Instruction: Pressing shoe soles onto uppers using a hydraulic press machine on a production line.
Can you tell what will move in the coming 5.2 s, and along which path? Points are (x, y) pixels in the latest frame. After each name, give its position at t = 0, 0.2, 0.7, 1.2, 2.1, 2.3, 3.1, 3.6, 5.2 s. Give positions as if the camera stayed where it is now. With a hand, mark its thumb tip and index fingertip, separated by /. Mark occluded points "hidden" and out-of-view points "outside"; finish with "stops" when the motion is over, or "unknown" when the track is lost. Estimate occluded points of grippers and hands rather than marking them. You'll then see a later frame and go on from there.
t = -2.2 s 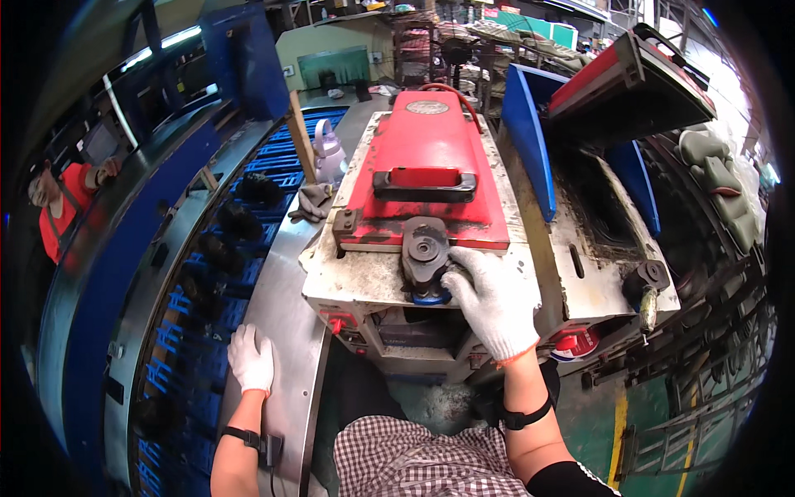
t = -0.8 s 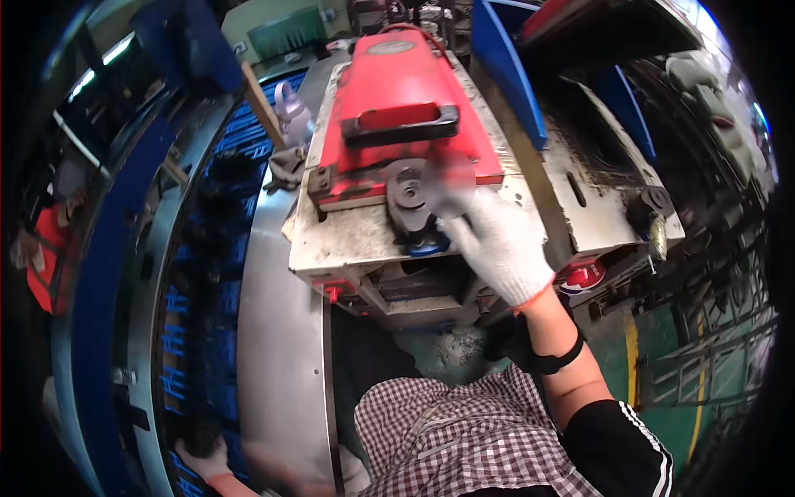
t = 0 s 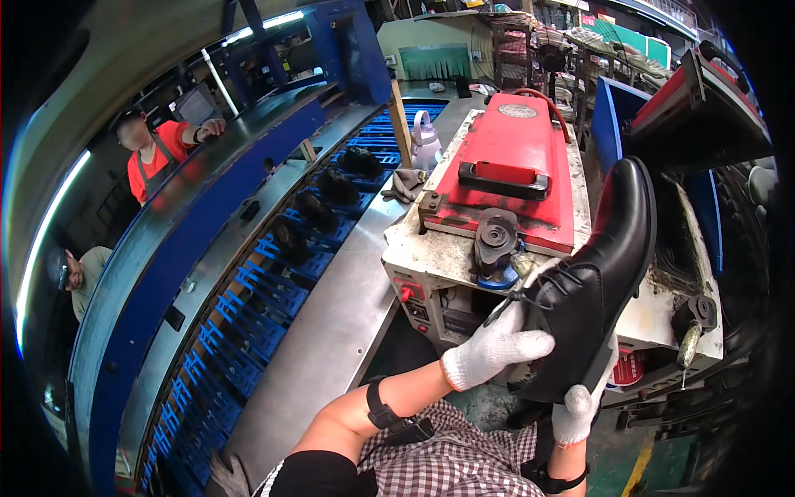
black leather lace-up shoe: (590, 280) (593, 293) (562, 303) (559, 305) (614, 320) (689, 280) (672, 217) (681, 223) hidden
red press lid with black handle: (698, 112) (698, 112) (698, 112) (698, 112) (698, 112) (698, 112) (702, 132) (724, 145) (666, 199)
left hand: (551, 343)/(557, 272) (562, 322)/(565, 272) (529, 306)/(534, 277) (521, 305)/(527, 285) (576, 315)/(564, 268) (651, 273)/(627, 205) unknown
right hand: (574, 392)/(603, 323) (578, 398)/(607, 334) (544, 396)/(583, 341) (538, 396)/(580, 339) (666, 377)/(642, 322) (720, 287)/(699, 261) (667, 247)/(677, 222) (693, 263)/(704, 234) (515, 268)/(512, 232)

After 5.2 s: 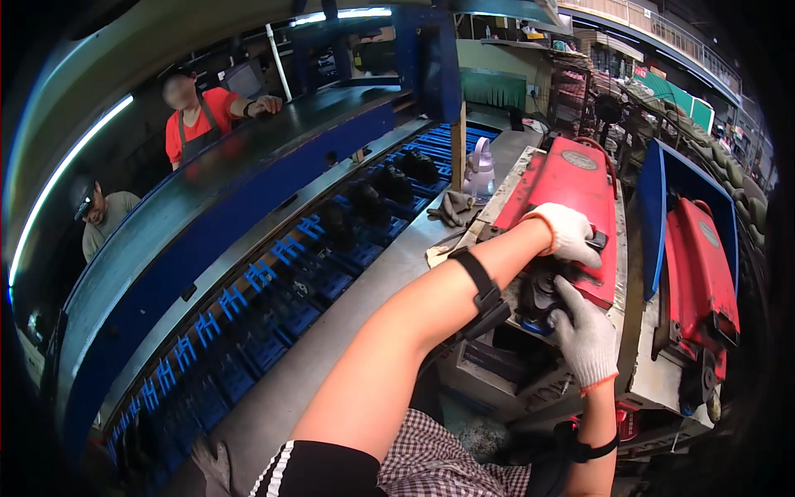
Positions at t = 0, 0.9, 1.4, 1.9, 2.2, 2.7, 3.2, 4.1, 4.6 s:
left hand: (594, 267)/(573, 250) (593, 267)/(573, 262) (593, 265)/(575, 261) (597, 269)/(579, 261) (596, 269)/(577, 262) (599, 268)/(578, 261) (593, 271)/(574, 264) (599, 274)/(581, 265) (594, 208)/(585, 189)
right hand: (558, 314)/(562, 279) (552, 315)/(563, 285) (552, 314)/(564, 284) (560, 315)/(570, 284) (560, 315)/(570, 283) (561, 313)/(572, 284) (559, 315)/(566, 286) (531, 329)/(532, 303) (533, 318)/(531, 293)

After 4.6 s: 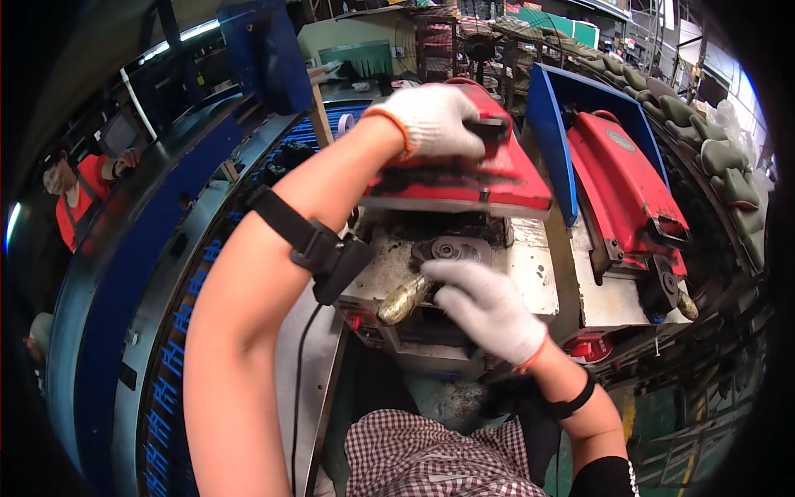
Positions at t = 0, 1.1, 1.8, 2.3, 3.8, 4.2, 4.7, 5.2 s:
black leather lace-up shoe: hidden (383, 206) (257, 287) (215, 271) hidden hidden hidden (216, 274)
black leather lace-up shoe: hidden hidden hidden hidden (382, 190) (450, 162) (447, 150) hidden
red press lid with black handle: (460, 155) (450, 56) (450, 56) (450, 56) (450, 56) (450, 56) (468, 59) (460, 154)
left hand: (479, 153)/(464, 135) (345, 238)/(385, 206) (252, 296)/(258, 299) (228, 269)/(205, 283) (328, 184)/(356, 174) (369, 95)/(318, 57) outside (512, 166)/(484, 170)
right hand: (445, 296)/(433, 270) (464, 215)/(432, 172) (448, 249)/(437, 232) (448, 247)/(436, 233) (411, 198)/(416, 153) (432, 173)/(443, 157) (440, 190)/(445, 158) (412, 328)/(390, 314)

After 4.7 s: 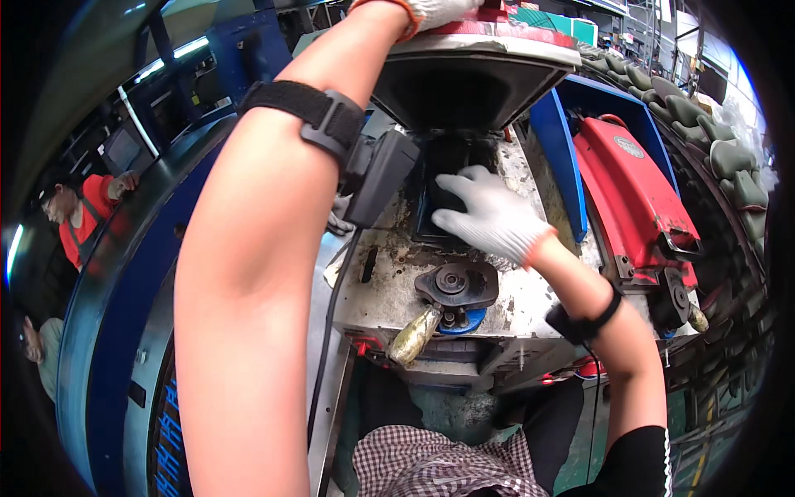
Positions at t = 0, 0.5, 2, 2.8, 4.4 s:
red press lid with black handle: (466, 72) (463, 172) (457, 176) (471, 178) (458, 179)
red press lid with black handle: (631, 193) (631, 193) (631, 193) (631, 193) (653, 205)
cam latch with tape-wrapped lever: (676, 296) hidden (675, 281) (683, 289) (693, 310)
left hand: outside (517, 188)/(487, 191) (512, 228)/(484, 231) (519, 242)/(495, 231) (641, 285)/(664, 255)
right hand: (441, 216)/(446, 179) (416, 359)/(394, 342) (692, 283)/(692, 276) (697, 290)/(696, 285) (666, 341)/(674, 325)

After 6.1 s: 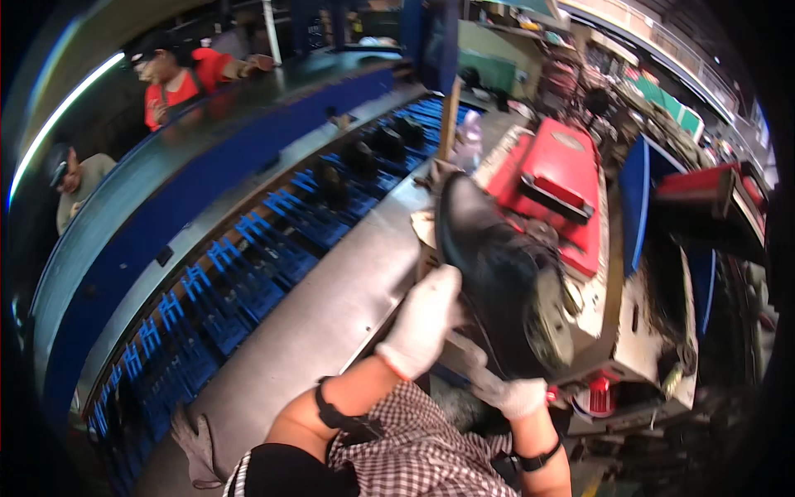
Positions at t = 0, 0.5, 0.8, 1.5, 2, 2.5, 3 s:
black leather lace-up shoe: (501, 276) (443, 284) (429, 281) (312, 230) (288, 203) (289, 211) (289, 211)
left hand: (450, 272)/(471, 280) (419, 298)/(426, 275) (408, 304)/(412, 269) (315, 230)/(319, 234) (308, 222)/(284, 209) (356, 281)/(344, 254) (351, 275)/(342, 255)
right hand: (507, 338)/(471, 331) (474, 321)/(433, 323) (462, 314)/(415, 318) (550, 295)/(549, 266) (541, 282)/(541, 253) (565, 288)/(571, 258) (594, 300)/(607, 276)

